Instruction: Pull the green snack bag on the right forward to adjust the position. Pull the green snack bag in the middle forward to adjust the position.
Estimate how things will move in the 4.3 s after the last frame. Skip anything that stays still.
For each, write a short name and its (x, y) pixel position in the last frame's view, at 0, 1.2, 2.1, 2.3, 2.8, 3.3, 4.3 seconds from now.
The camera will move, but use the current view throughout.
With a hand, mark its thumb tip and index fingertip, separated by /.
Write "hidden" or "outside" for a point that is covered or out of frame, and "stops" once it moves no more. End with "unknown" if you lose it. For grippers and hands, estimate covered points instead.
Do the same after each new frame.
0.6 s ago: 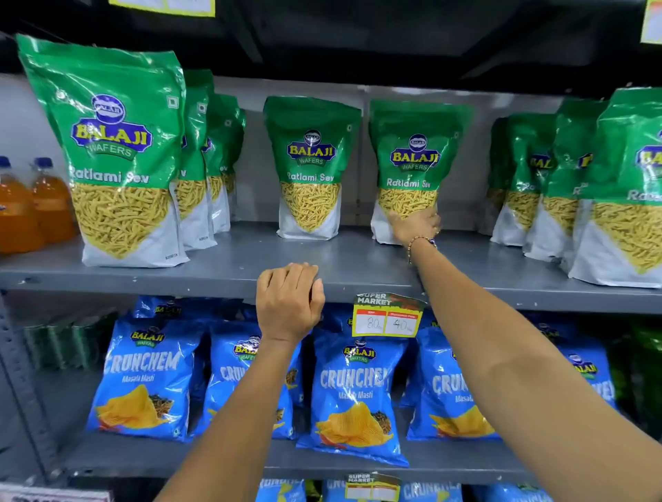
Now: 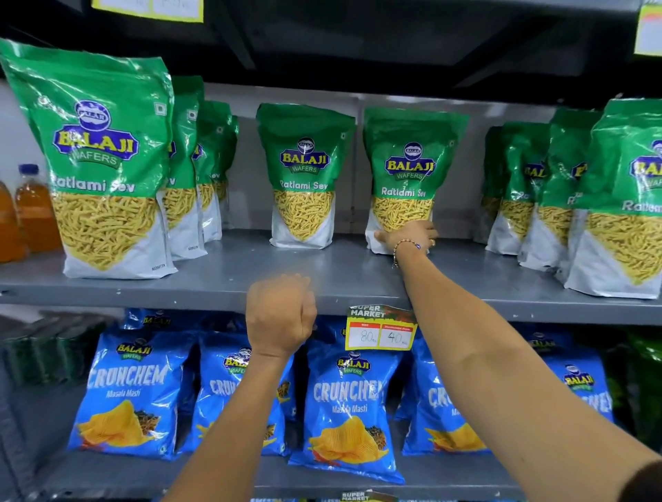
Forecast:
green Balaji Ratlami Sev bag: (409, 179) (416, 181) (435, 181) (439, 181) stops
right hand: (375, 231)/(430, 228) (382, 239)/(442, 219) (395, 255)/(466, 227) (398, 258)/(471, 229) (404, 262)/(480, 232) (403, 261)/(481, 232) (415, 255)/(470, 242)

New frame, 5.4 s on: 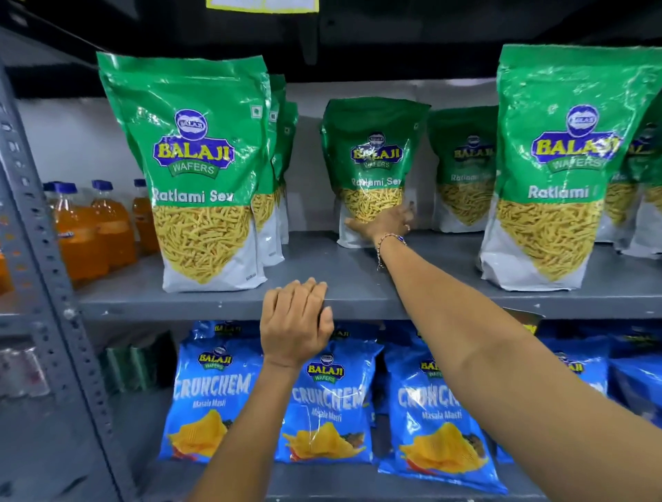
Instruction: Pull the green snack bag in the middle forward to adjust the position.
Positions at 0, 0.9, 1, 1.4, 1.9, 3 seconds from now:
green Balaji Ratlami Sev bag: (373, 171) (378, 171) (378, 172) (385, 173) stops
left hand: (327, 298)/(320, 280) (324, 299)/(314, 288) (325, 301)/(314, 289) (322, 303)/(297, 296) stops
right hand: (343, 219)/(405, 210) (348, 241)/(409, 219) (349, 244)/(410, 222) (349, 252)/(414, 239) stops

